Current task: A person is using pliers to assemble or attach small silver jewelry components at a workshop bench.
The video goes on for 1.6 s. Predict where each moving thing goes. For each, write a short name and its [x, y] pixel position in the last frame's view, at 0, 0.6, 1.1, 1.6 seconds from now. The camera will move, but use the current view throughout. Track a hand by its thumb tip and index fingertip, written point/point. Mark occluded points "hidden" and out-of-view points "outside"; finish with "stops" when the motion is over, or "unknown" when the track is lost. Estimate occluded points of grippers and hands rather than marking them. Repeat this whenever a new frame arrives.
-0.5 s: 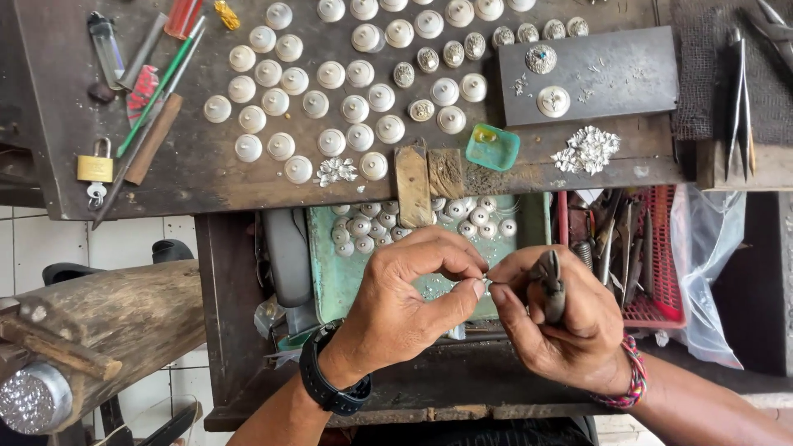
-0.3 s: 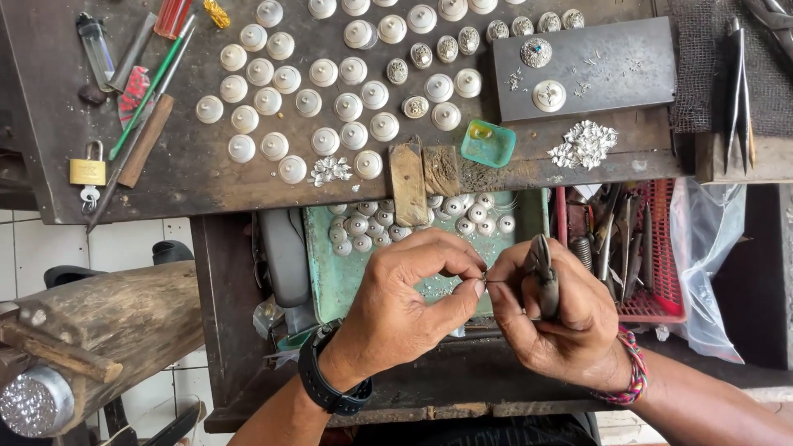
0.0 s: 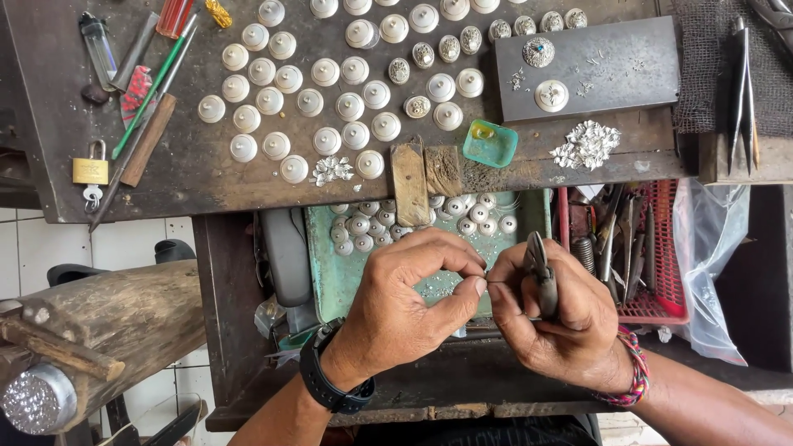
grey metal pliers: [541, 276] [474, 274] [467, 284] [467, 283]
small silver wire jewelry piece: [486, 280] [428, 243] [417, 244] [416, 244]
left hand: [478, 278]/[476, 280] [416, 245]/[417, 253] [411, 244]/[409, 254] [412, 244]/[406, 257]
right hand: [496, 285]/[539, 314] [478, 307]/[456, 305] [466, 309]/[451, 308] [464, 310]/[463, 317]

